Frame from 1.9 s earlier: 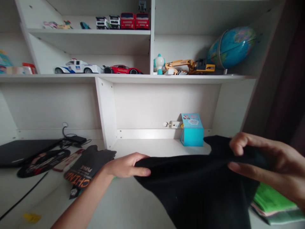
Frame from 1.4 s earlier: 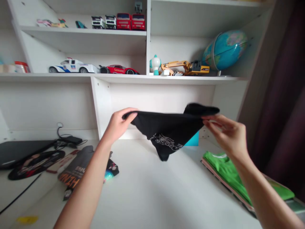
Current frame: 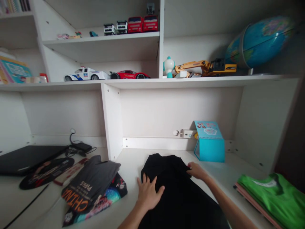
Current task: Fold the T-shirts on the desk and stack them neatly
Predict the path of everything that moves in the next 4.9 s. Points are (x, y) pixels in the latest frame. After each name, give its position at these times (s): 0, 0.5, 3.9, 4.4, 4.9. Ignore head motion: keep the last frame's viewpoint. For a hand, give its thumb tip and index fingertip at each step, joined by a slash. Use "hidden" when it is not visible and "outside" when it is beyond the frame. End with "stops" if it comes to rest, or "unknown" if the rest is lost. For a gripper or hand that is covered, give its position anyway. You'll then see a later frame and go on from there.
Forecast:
black T-shirt with white lettering: (175, 198) (181, 204) (195, 219) (197, 221) (188, 218)
left hand: (163, 183)/(156, 175) (164, 184)/(157, 173) (156, 150)/(156, 151) (155, 163)/(155, 158) (156, 173)/(153, 165)
right hand: (188, 166)/(191, 165) (170, 175)/(174, 168) unknown

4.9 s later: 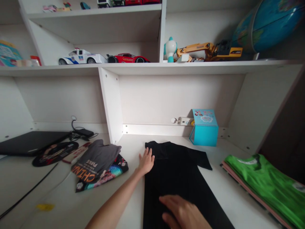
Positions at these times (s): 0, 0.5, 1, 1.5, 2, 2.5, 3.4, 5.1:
black T-shirt with white lettering: (179, 186) (174, 176) (177, 177) (174, 180) (175, 179) (174, 182) hidden (168, 198)
left hand: (153, 155)/(151, 149) (151, 164)/(150, 156) stops
right hand: (163, 214)/(157, 202) (149, 144)/(151, 142) (148, 143)/(149, 141) (160, 143)/(161, 142) (159, 142)/(160, 142) (163, 145)/(164, 146) unknown

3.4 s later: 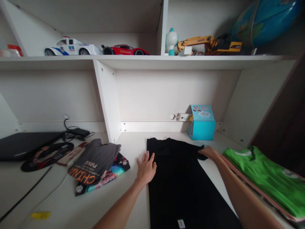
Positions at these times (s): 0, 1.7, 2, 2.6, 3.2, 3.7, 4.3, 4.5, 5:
black T-shirt with white lettering: hidden (173, 194) (173, 194) (173, 194) (173, 194) (173, 194) (187, 213) (176, 187) (176, 185)
left hand: (154, 163)/(154, 153) (155, 164)/(155, 156) (161, 166)/(155, 155) (162, 171)/(155, 156) outside outside (163, 204)/(166, 200) (157, 158)/(158, 160) (156, 158)/(158, 155)

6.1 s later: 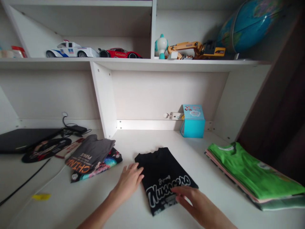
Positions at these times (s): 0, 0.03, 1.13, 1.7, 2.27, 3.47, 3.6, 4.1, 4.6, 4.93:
black T-shirt with white lettering: (164, 178) (164, 178) (255, 169) (253, 172) stops
gray T-shirt with orange CHINA print: (91, 155) (91, 155) (91, 155) (91, 155) (91, 155) (153, 170) (159, 175) (156, 181) (161, 137) (132, 154)
left hand: (143, 176)/(145, 172) (142, 175)/(143, 170) (231, 168)/(224, 145) (209, 195)/(212, 186) (129, 150)/(131, 148) (162, 202)/(169, 207) (153, 201)/(161, 204) (176, 177)/(181, 165) (145, 106)/(144, 102) (148, 114)/(149, 109)
right hand: (179, 192)/(174, 187) (180, 190)/(175, 185) (271, 156)/(259, 148) (230, 158)/(233, 149) (226, 158)/(228, 151) (176, 164)/(172, 161) (187, 173)/(185, 172) (176, 171)/(176, 164) (209, 160)/(210, 160) (199, 147)/(199, 117)

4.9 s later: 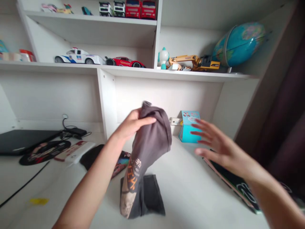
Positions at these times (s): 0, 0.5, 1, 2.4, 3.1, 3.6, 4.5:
gray T-shirt with orange CHINA print: (145, 156) (158, 153) (166, 165) (160, 181) (160, 181) (160, 182) (162, 180)
left hand: (154, 121)/(155, 116) (133, 108)/(134, 106) (135, 111)/(132, 110) (146, 155)/(146, 149) (131, 148)/(128, 143) (135, 145)/(135, 144) (129, 145)/(127, 146)
right hand: (199, 151)/(198, 124) (196, 135)/(198, 136) (226, 100)/(224, 107) (176, 174)/(177, 164) (176, 174)/(177, 164) (177, 174)/(177, 164) (122, 217)/(124, 199)

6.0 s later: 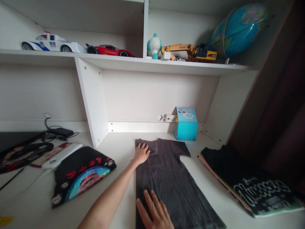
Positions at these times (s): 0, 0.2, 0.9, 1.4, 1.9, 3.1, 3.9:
gray T-shirt with orange CHINA print: (168, 181) (168, 181) (159, 183) (152, 185) (154, 186) stops
left hand: (150, 150)/(149, 145) (153, 153)/(150, 146) (148, 157)/(149, 151) (141, 150)/(139, 141) (144, 154)/(146, 149) (144, 153)/(143, 150) (165, 153)/(158, 143)

